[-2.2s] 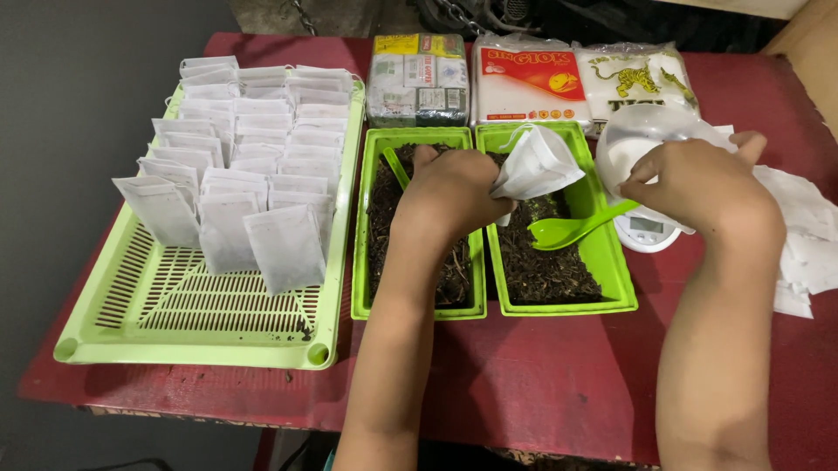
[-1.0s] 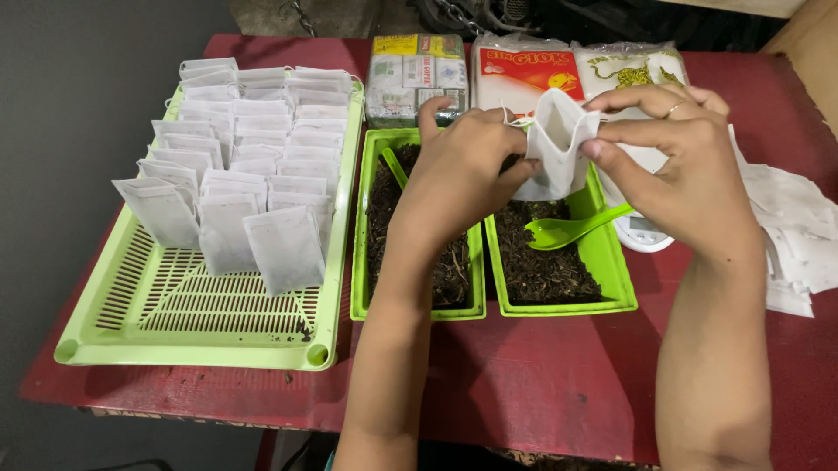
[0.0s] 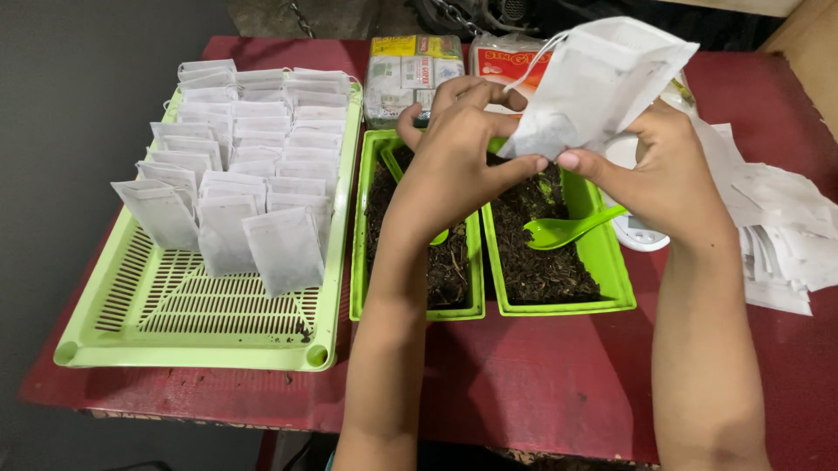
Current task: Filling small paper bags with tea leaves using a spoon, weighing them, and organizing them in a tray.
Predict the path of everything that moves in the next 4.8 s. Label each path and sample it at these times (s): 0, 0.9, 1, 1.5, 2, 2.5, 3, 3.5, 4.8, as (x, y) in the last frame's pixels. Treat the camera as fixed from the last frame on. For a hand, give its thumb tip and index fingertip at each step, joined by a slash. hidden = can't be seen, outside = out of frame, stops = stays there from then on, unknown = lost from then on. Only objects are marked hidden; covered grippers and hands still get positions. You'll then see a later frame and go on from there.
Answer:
white paper tea bag: (596, 89) (534, 99) (534, 98) (555, 90) (545, 93) (588, 103) (597, 135) (582, 119) (552, 116)
left hand: (548, 166)/(524, 162) (542, 169)/(513, 115) (546, 170)/(514, 115) (524, 166)/(499, 166) (551, 162)/(502, 145) (540, 172)/(515, 171) (548, 185)/(540, 179) (547, 136)/(544, 137) (505, 130)/(496, 136)
right hand: (560, 156)/(569, 142) (546, 174)/(543, 149) (546, 170)/(540, 147) (549, 163)/(553, 141) (547, 163)/(550, 154) (573, 152)/(562, 134) (559, 165)/(560, 120) (561, 145)/(556, 132) (564, 130)/(561, 114)

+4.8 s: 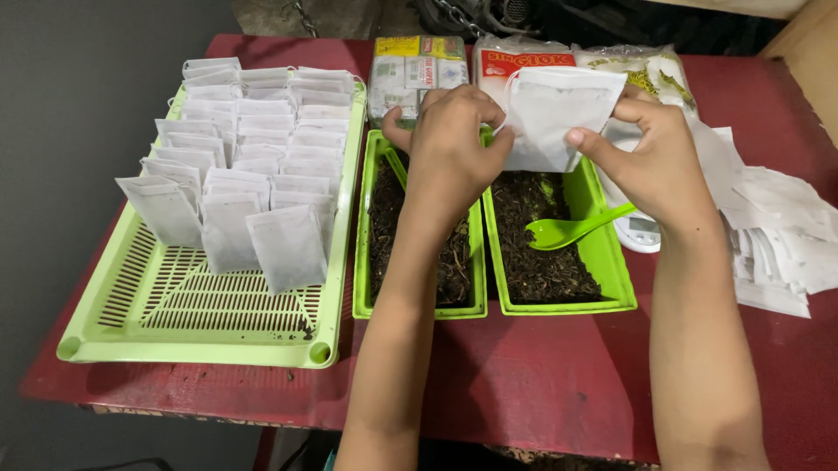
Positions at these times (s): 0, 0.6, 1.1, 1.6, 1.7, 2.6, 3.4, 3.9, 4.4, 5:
white paper tea bag: (557, 118) (638, 96) (732, 90) (697, 122) (694, 119) (677, 116) (690, 119) (688, 110) (586, 69) (316, 137)
left hand: (510, 130)/(501, 136) (590, 107)/(588, 118) (690, 91)/(696, 94) (664, 117)/(664, 113) (668, 116)/(664, 105) (660, 93)/(638, 93) (669, 109)/(661, 103) (655, 101)/(649, 96) (551, 53)/(547, 51) (258, 128)/(257, 131)
right hand: (568, 131)/(566, 115) (655, 105)/(676, 113) (749, 102)/(760, 112) (729, 130)/(730, 125) (728, 130)/(727, 123) (728, 131)/(730, 118) (722, 128)/(730, 123) (724, 114)/(734, 113) (621, 79)/(631, 78) (342, 145)/(347, 142)

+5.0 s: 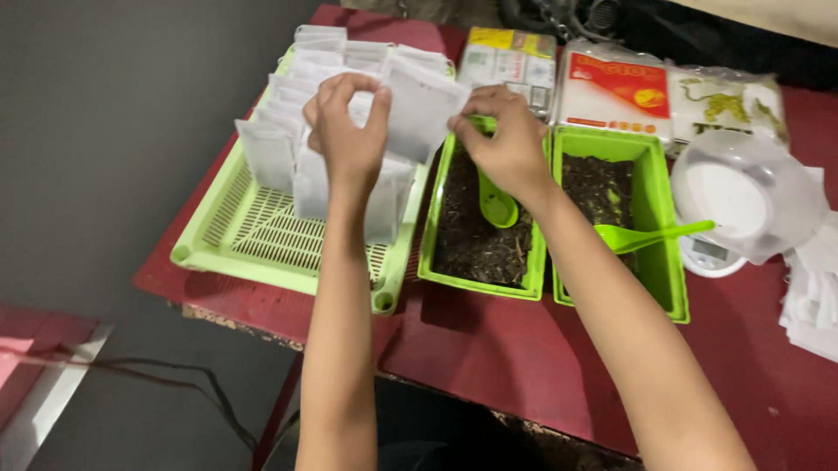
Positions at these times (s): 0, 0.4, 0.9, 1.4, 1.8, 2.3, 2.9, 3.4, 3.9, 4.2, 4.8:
white paper tea bag: (419, 111) (367, 200) (373, 210) (371, 219) (374, 221) (362, 224) stops
white paper tea bag: hidden hidden hidden hidden hidden hidden hidden hidden outside outside (760, 123)
left hand: (384, 94)/(382, 97) (333, 185)/(329, 189) (336, 189)/(329, 171) (340, 193)/(341, 192) (370, 166)/(368, 165) (547, 111)/(552, 126) (822, 150)/(825, 158) (831, 239)/(827, 214) (822, 235)/(835, 217) outside (745, 107)/(743, 106)
right hand: (450, 121)/(453, 119) (389, 191)/(391, 195) (404, 193)/(407, 179) (377, 201)/(387, 200) (389, 191)/(395, 185) (574, 133)/(564, 129) outside (829, 235)/outside outside outside (795, 130)/(790, 121)

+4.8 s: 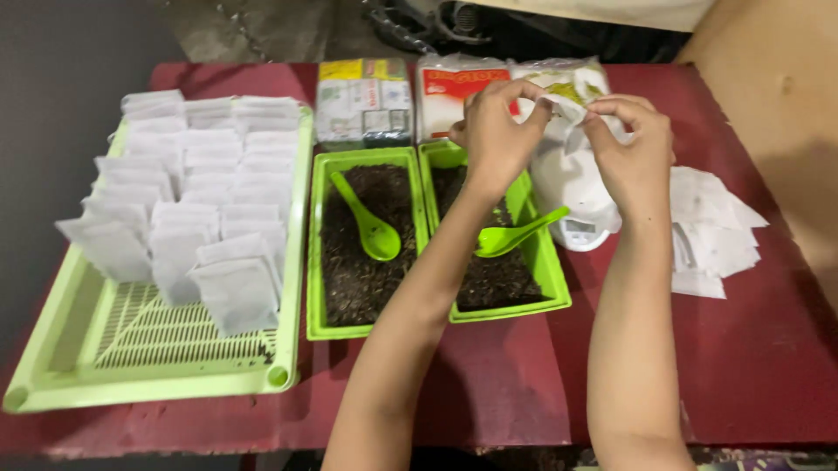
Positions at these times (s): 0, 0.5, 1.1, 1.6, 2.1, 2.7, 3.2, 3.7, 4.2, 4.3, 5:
white paper tea bag: (563, 118) (470, 179) (461, 218) (446, 209) (446, 196) (442, 190) (443, 187) (436, 179) (441, 186) stops
left hand: (546, 107)/(546, 106) (434, 164)/(442, 162) (440, 195)/(446, 187) (414, 200)/(414, 194) (430, 190)/(428, 172) (421, 171)/(415, 175) (427, 175)/(421, 162) (423, 165)/(423, 168) (424, 173)/(427, 181) (408, 173)/(402, 176) (482, 216)/(434, 147)
right hand: (592, 118)/(585, 112) (475, 160)/(466, 145) (465, 196)/(465, 191) (451, 193)/(458, 186) (444, 175)/(445, 171) (438, 171)/(436, 173) (430, 168)/(448, 164) (449, 177)/(426, 158) (456, 167)/(455, 162) (466, 161)/(468, 159) (464, 165)/(465, 165)

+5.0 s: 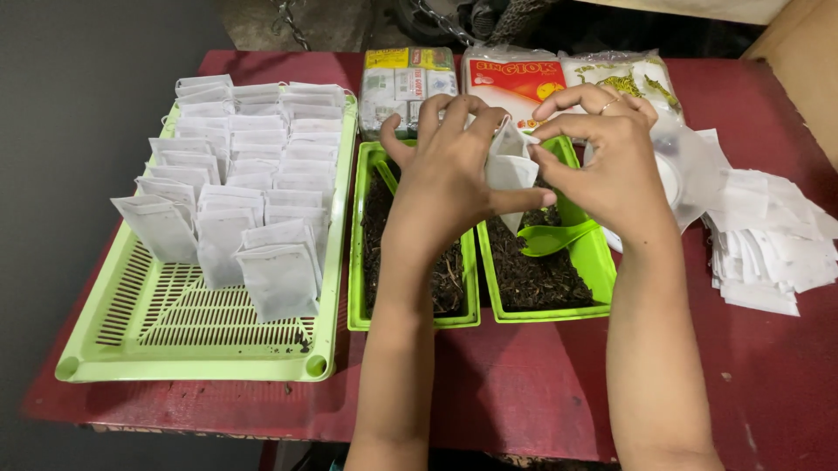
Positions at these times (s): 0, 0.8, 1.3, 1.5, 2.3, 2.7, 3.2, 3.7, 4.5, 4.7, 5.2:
white paper tea bag: (511, 170) (492, 185) (504, 178) (506, 168) (502, 169) (485, 163) (492, 165) stops
green plastic spoon: (559, 237) (559, 237) (559, 237) (559, 237) (559, 237) (558, 236) (558, 236) (542, 215) (563, 225) (556, 164) (540, 159)
left hand: (550, 206)/(500, 132) (523, 167)/(507, 150) (518, 175)/(507, 166) (507, 190)/(489, 177) (485, 210)/(480, 186) (471, 208)/(455, 180) (478, 207)/(462, 177) (479, 210)/(465, 178) (473, 205)/(463, 188) (477, 206)/(461, 186) (473, 201)/(467, 171)
right hand: (532, 151)/(533, 152) (516, 159)/(515, 153) (510, 164)/(511, 145) (523, 153)/(525, 135) (535, 202)/(525, 124) (581, 248)/(568, 224) (582, 229)/(571, 212) (560, 206)/(555, 197) (576, 195)/(580, 194) (575, 152)/(584, 148) (539, 167)/(541, 168)

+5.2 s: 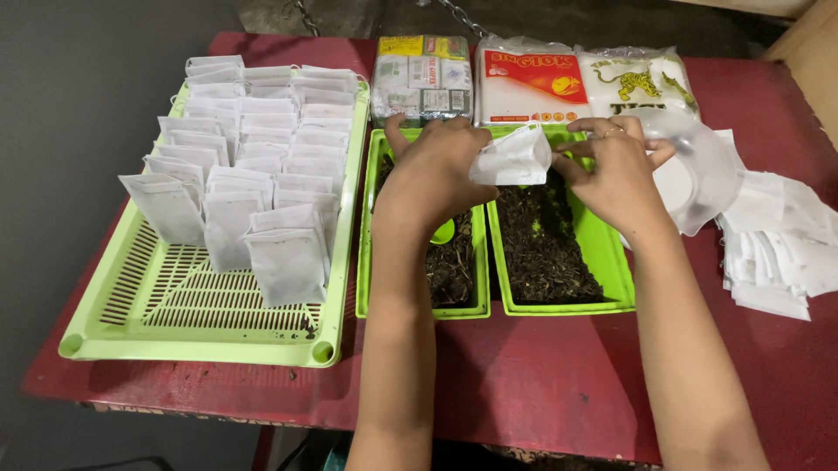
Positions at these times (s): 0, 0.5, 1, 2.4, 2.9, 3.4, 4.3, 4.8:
green plastic spoon: (559, 150) (556, 215) (563, 232) (543, 213) (591, 247) (571, 159) (557, 213) (586, 189)
left hand: (490, 191)/(485, 160) (497, 200)/(480, 173) (496, 200)/(483, 175) (492, 197)/(483, 179) (494, 198)/(488, 177) (489, 195)/(483, 184) (484, 192)/(485, 189) (484, 199)/(481, 193)
right hand: (556, 159)/(559, 161) (581, 208)/(564, 205) (594, 219)/(576, 219) (567, 195)/(564, 190) (603, 225)/(603, 222) (594, 139)/(599, 134) (577, 185)/(575, 196) (618, 154)/(612, 158)

